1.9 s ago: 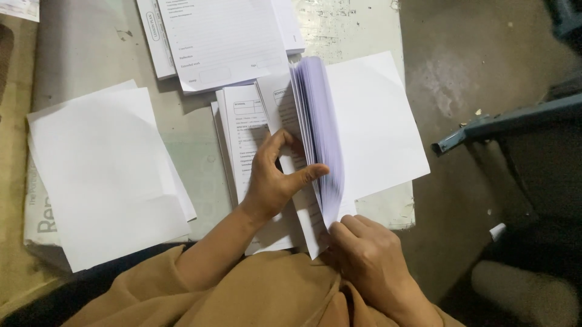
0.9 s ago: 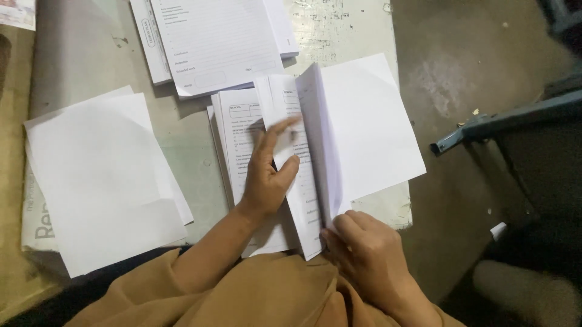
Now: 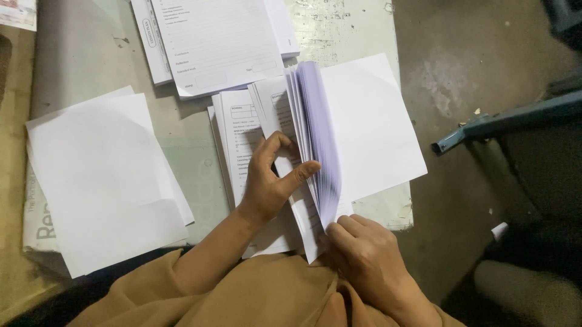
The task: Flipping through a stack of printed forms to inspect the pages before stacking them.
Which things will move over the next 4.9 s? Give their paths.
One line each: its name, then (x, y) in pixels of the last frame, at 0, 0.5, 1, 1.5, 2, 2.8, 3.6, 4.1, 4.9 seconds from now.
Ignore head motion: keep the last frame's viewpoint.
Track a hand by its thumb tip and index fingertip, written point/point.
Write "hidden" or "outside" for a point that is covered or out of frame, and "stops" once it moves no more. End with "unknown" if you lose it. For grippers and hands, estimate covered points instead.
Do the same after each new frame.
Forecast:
left hand: (317, 164)/(297, 158) (294, 155)/(279, 118) (318, 167)/(296, 161) (315, 164)/(294, 157) (315, 162)/(298, 159) (311, 160)/(302, 151) (315, 164)/(297, 160) (306, 162)/(293, 164) (321, 172)/(302, 161)
right hand: (330, 234)/(346, 251) (329, 228)/(357, 242) (333, 236)/(342, 250) stops

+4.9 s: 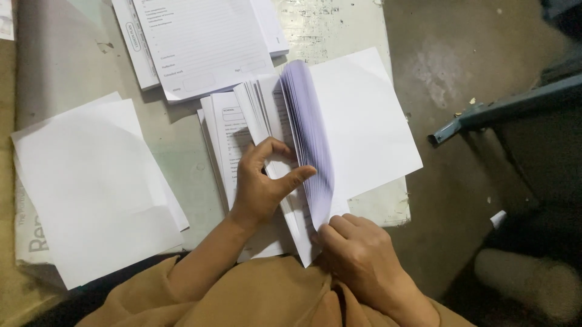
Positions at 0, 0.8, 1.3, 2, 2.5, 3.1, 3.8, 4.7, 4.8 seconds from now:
stack of printed forms: (300, 161) (300, 158) (297, 164) (299, 169) (300, 169) (296, 163) (289, 161) (288, 152) (288, 153)
left hand: (313, 172)/(294, 161) (308, 165)/(292, 162) (268, 158)/(263, 161) (283, 173)/(321, 156) (312, 156)/(298, 131) (323, 173)/(281, 121) (310, 172)/(274, 123) stops
right hand: (334, 235)/(340, 252) (333, 232)/(340, 250) (333, 226)/(355, 234) (341, 220)/(355, 235) (331, 222)/(352, 236) (319, 230)/(341, 246) (315, 228)/(335, 244) (321, 236)/(324, 227) (319, 234)/(323, 228)

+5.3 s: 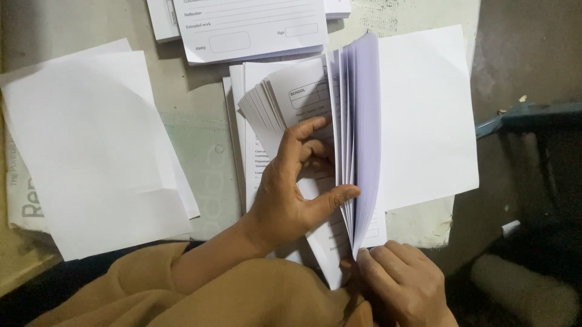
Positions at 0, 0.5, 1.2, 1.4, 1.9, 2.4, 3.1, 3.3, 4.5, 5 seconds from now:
stack of printed forms: (335, 162) (338, 165) (342, 166) stops
left hand: (357, 194)/(323, 122) (330, 175)/(354, 146) (367, 199)/(329, 186) (364, 194)/(328, 187) (340, 180)/(323, 182) (335, 175)/(348, 164) (360, 189)/(330, 178) (359, 187)/(329, 178) (364, 193)/(337, 175) (343, 176)/(323, 183)
right hand: (346, 262)/(360, 257) (360, 257)/(384, 258) (354, 268)/(361, 268) (353, 268)/(360, 268) (368, 258)/(380, 269) (357, 259)/(368, 269) (356, 268)/(362, 272) (353, 268)/(365, 275) (352, 260)/(364, 269) (356, 260)/(371, 266)

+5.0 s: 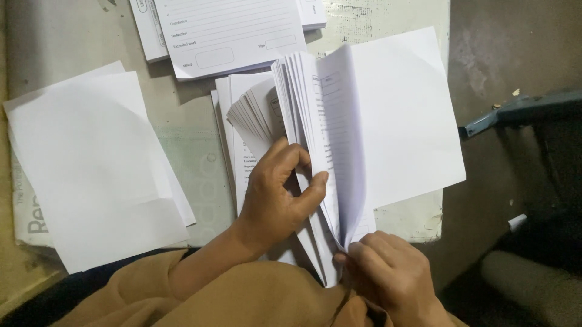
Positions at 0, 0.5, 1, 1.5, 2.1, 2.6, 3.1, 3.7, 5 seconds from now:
left hand: (321, 173)/(303, 181) (310, 173)/(328, 159) (342, 189)/(317, 170) (337, 183)/(315, 170) (309, 179)/(304, 161) (341, 195)/(313, 169) (337, 187)/(308, 168) (310, 173)/(297, 173) (318, 174)/(306, 173)
right hand: (339, 253)/(355, 258) (343, 251)/(356, 260) (344, 261)/(348, 263) (343, 249)/(352, 262) (350, 251)/(363, 264) (344, 283)/(343, 268) (338, 272)/(346, 272) (349, 254)/(377, 256) (340, 255)/(352, 264)

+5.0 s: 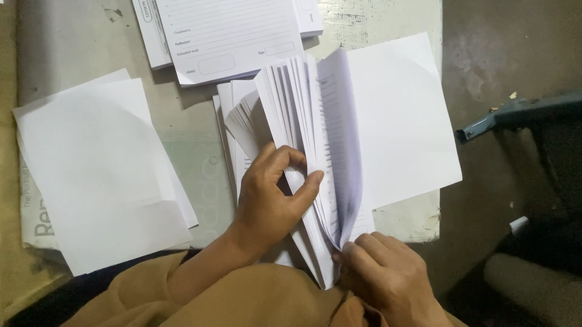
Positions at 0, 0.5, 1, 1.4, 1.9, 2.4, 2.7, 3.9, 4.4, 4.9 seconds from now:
left hand: (316, 174)/(304, 174) (304, 174)/(319, 154) (335, 189)/(309, 170) (333, 184)/(308, 172) (314, 173)/(303, 177) (303, 173)/(320, 157) (329, 182)/(314, 168) (305, 173)/(293, 176) (305, 175)/(320, 159) (340, 196)/(315, 175)
right hand: (338, 252)/(349, 262) (343, 250)/(351, 254) (336, 282)/(342, 267) (336, 291)/(343, 268) (345, 256)/(363, 260) (346, 259)/(348, 268) (338, 276)/(341, 270) (360, 238)/(376, 256) (361, 246)/(385, 260) (331, 265)/(352, 276)

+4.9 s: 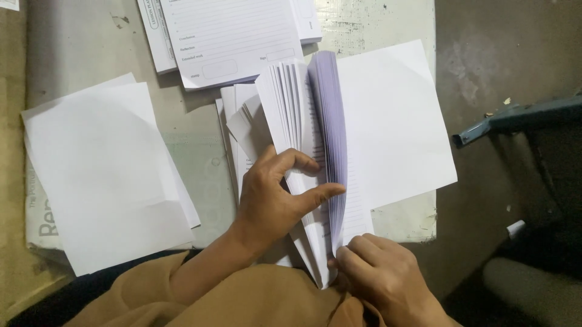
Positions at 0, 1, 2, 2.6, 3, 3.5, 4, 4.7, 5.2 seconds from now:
left hand: (338, 192)/(314, 173) (330, 182)/(311, 173) (303, 172)/(320, 159) (336, 185)/(313, 173) (331, 183)/(312, 171) (305, 176)/(298, 179) (305, 175)/(321, 153) (334, 182)/(311, 164) (309, 171)/(298, 171)
right hand: (330, 260)/(350, 270) (331, 255)/(346, 269) (347, 251)/(360, 262) (335, 257)/(353, 270) (334, 256)/(350, 268) (351, 249)/(368, 248) (334, 255)/(349, 267) (330, 258)/(343, 264) (350, 243)/(379, 255)

